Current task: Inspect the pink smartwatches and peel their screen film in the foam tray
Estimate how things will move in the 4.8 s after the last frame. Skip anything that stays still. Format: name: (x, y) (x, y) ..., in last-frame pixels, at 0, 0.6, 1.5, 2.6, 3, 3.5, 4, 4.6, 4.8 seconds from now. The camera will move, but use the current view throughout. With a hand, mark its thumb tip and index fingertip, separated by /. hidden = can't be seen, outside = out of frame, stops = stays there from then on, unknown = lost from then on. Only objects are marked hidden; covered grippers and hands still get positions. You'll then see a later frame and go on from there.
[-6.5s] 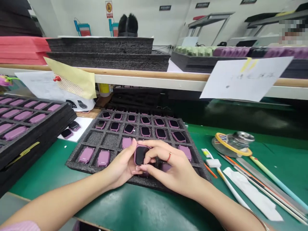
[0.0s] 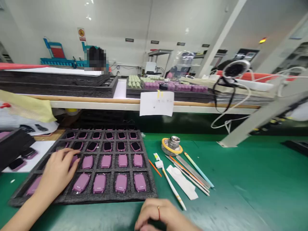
pink smartwatch: (136, 146) (135, 147) (120, 146) (103, 172) (103, 178) (103, 178) (102, 179) (100, 181) (99, 183)
pink smartwatch: (121, 146) (121, 146) (118, 147) (98, 171) (100, 177) (100, 178) (100, 179) (97, 179) (96, 182)
pink smartwatch: (107, 146) (107, 146) (109, 146) (91, 172) (93, 177) (92, 178) (92, 179) (90, 179) (89, 182)
pink smartwatch: (92, 146) (91, 147) (104, 146) (85, 172) (86, 178) (86, 179) (86, 180) (84, 179) (83, 181)
left hand: (79, 157)/(79, 152) (94, 146)/(93, 145) (112, 150)/(110, 147) (94, 162)/(106, 166) (90, 163)/(106, 166) (89, 163)/(105, 170) (89, 164)/(105, 170) (99, 182)/(104, 176) (103, 187)/(104, 180)
right hand: outside (131, 150)/(130, 146) (117, 148)/(118, 143) (97, 181)/(88, 158) (91, 186)/(91, 154) (89, 187)/(91, 155) (90, 188)/(90, 157) (89, 189)/(87, 159) (88, 191)/(86, 159)

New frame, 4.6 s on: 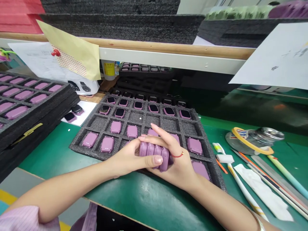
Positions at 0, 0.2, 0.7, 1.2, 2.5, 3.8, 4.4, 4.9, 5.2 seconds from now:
pink smartwatch: (165, 158) (162, 161) (163, 159) (163, 161) (167, 156) (162, 162) (161, 161) (161, 164) (165, 163)
pink smartwatch: (157, 155) (155, 157) (155, 157) (156, 159) (160, 154) (155, 157) (154, 160) (154, 163) (157, 163)
pink smartwatch: (150, 152) (148, 154) (148, 155) (147, 159) (152, 152) (147, 156) (146, 160) (146, 164) (148, 164)
pink smartwatch: (143, 150) (140, 152) (141, 153) (139, 159) (144, 151) (139, 154) (138, 159) (137, 164) (140, 167)
left hand: (168, 162)/(163, 153) (169, 167)/(163, 157) (168, 177)/(163, 150) (169, 177)/(165, 151) (166, 176)/(162, 147) (161, 167)/(159, 140) (164, 179)/(161, 141) (157, 173)/(162, 149) (160, 177)/(167, 150)
right hand: (142, 160)/(149, 127) (141, 162)/(149, 126) (141, 164)/(152, 124) (183, 164)/(170, 116) (142, 160)/(160, 119) (140, 162)/(155, 123) (171, 189)/(168, 122) (163, 142)/(142, 130) (136, 178)/(143, 126)

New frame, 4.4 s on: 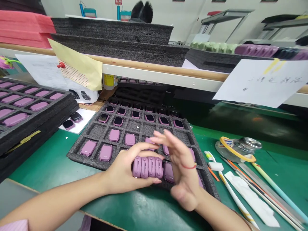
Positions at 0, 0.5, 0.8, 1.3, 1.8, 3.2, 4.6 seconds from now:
pink smartwatch: (159, 168) (159, 171) (162, 169) (163, 169) (150, 159) (147, 161) (149, 162)
pink smartwatch: (152, 167) (152, 171) (155, 170) (156, 166) (142, 159) (135, 161) (138, 161)
pink smartwatch: (145, 167) (144, 171) (147, 171) (148, 164) (135, 160) (129, 161) (133, 161)
pink smartwatch: (137, 167) (137, 172) (140, 175) (141, 162) (129, 161) (124, 160) (128, 160)
left hand: (162, 186)/(158, 149) (155, 180)/(159, 156) (159, 184)/(164, 157) (166, 191)/(162, 158) (144, 153)/(159, 157) (138, 151)/(156, 150) (140, 147)/(157, 163)
right hand: (169, 193)/(165, 131) (160, 150)/(140, 138) (136, 185)/(142, 135) (141, 169)/(155, 133) (149, 171)/(158, 168) (181, 150)/(187, 141) (147, 170)/(146, 146)

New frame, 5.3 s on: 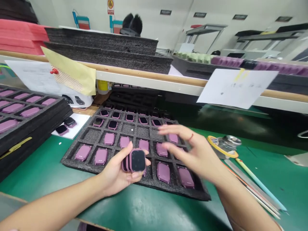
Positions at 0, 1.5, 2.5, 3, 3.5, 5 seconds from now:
pink smartwatch: (138, 160) (139, 164) (141, 169) (141, 165) (163, 128) (152, 136)
pink smartwatch: (128, 162) (128, 164) (129, 166) (130, 165) (131, 162) (139, 165)
left hand: (135, 142)/(147, 155) (135, 144)/(148, 159) (140, 148)/(145, 169) (139, 147)/(149, 168) (138, 146)/(143, 156) (133, 141)/(150, 160)
right hand: (162, 143)/(160, 135) (167, 156)/(167, 144) (134, 180)/(134, 150) (139, 176)/(138, 150) (159, 134)/(159, 123) (137, 175)/(137, 152)

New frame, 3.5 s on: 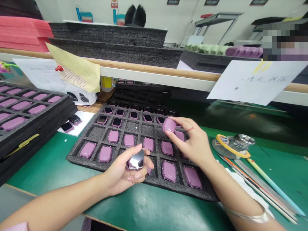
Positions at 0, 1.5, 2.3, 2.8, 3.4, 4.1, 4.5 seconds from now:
pink smartwatch: (169, 126) (158, 134) stops
pink smartwatch: (136, 160) (144, 163) (145, 164) (149, 168) (152, 150) (143, 131) (143, 131)
pink smartwatch: (129, 165) (131, 166) (132, 165) (134, 164) (135, 165) (144, 164) (143, 157)
left hand: (144, 144)/(148, 154) (138, 139)/(156, 159) (140, 140)/(159, 160) (144, 145)/(153, 168) (145, 144)/(151, 160) (144, 142)/(153, 161) (142, 138)/(152, 150)
right hand: (165, 132)/(165, 121) (142, 174)/(142, 150) (170, 184)/(148, 176) (140, 176)/(140, 154) (150, 156)/(150, 139) (139, 182)/(142, 162) (145, 164)/(147, 165)

